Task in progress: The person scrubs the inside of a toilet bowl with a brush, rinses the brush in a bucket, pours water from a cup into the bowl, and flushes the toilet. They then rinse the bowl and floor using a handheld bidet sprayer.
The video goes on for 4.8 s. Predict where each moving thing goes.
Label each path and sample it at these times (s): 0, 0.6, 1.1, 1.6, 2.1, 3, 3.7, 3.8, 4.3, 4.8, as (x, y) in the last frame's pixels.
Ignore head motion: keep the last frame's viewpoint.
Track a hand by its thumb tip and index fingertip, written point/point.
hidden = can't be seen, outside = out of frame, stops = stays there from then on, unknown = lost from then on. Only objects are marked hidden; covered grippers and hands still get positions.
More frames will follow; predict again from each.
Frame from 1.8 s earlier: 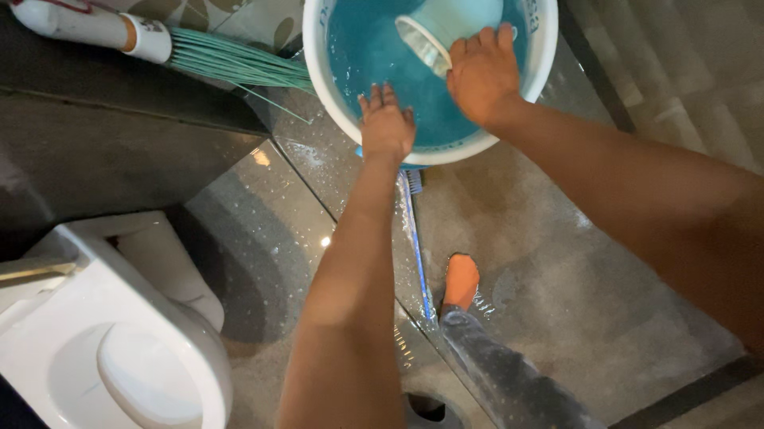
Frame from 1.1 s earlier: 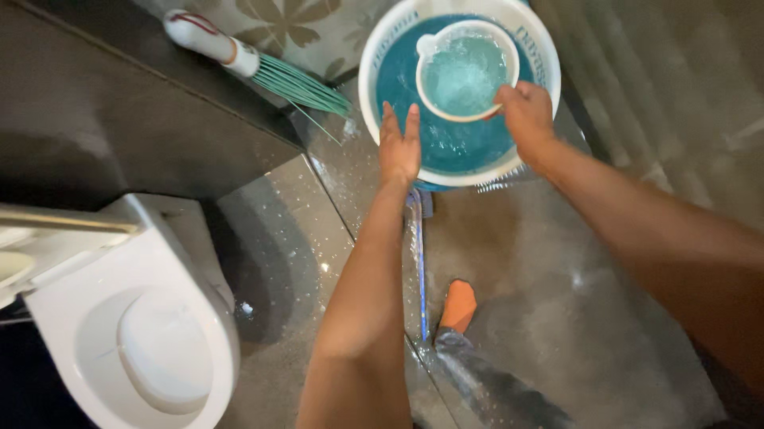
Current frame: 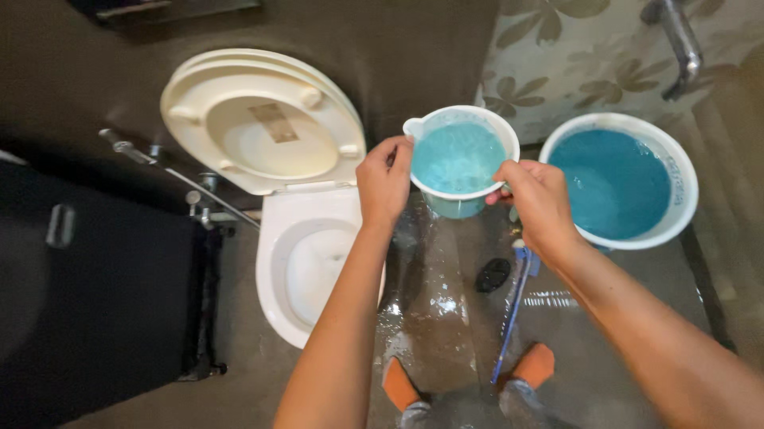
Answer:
light blue plastic mug with white rim: (462, 158) (322, 115) (269, 86) (212, 57) (221, 57) (201, 46) (243, 39) (254, 41) (295, 97) (396, 129)
cream toilet seat: (265, 133) (265, 133) (265, 133) (265, 133) (319, 129) (327, 132) (315, 135) (310, 133) (291, 132) (262, 148)
left hand: (403, 136)/(404, 142) (297, 116)/(297, 92) (260, 99)/(251, 71) (221, 77)/(213, 41) (250, 86)/(254, 66) (238, 90)/(239, 77) (237, 78)/(242, 66) (245, 77)/(248, 69) (268, 91)/(284, 102) (338, 115)/(366, 130)
right hand: (501, 171)/(492, 180) (356, 95)/(357, 113) (282, 51)/(294, 75) (185, 1)/(220, 31) outside/(223, 23) outside/(158, 3) outside/(251, 6) outside/(269, 15) (304, 64)/(325, 92) (430, 124)/(431, 141)

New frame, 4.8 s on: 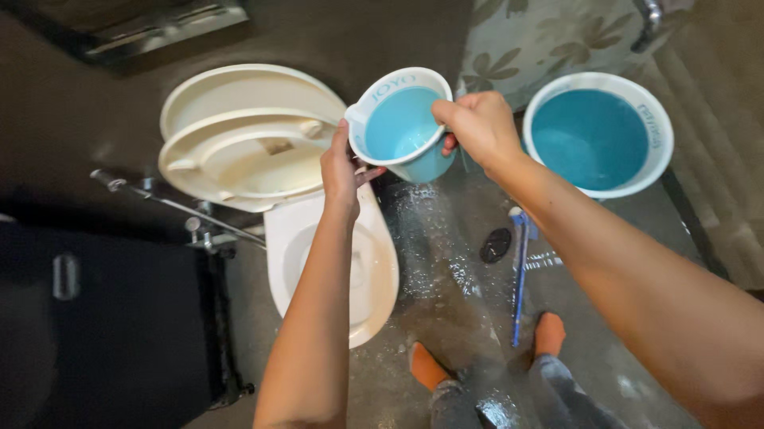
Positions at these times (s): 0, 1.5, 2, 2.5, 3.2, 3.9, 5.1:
light blue plastic mug with white rim: (402, 124) (630, 150) (618, 148) (581, 148) (612, 134) (455, 165) (340, 262)
left hand: (342, 122)/(368, 132) (597, 169)/(594, 151) (578, 178)/(567, 160) (580, 176)/(572, 162) (588, 135)/(576, 122) (419, 157)/(420, 165) (310, 267)/(321, 270)
right hand: (439, 112)/(442, 129) (647, 169)/(651, 167) (619, 173)/(627, 166) (592, 163)/(597, 163) (633, 156)/(628, 159) (483, 167)/(478, 176) (327, 258)/(349, 256)

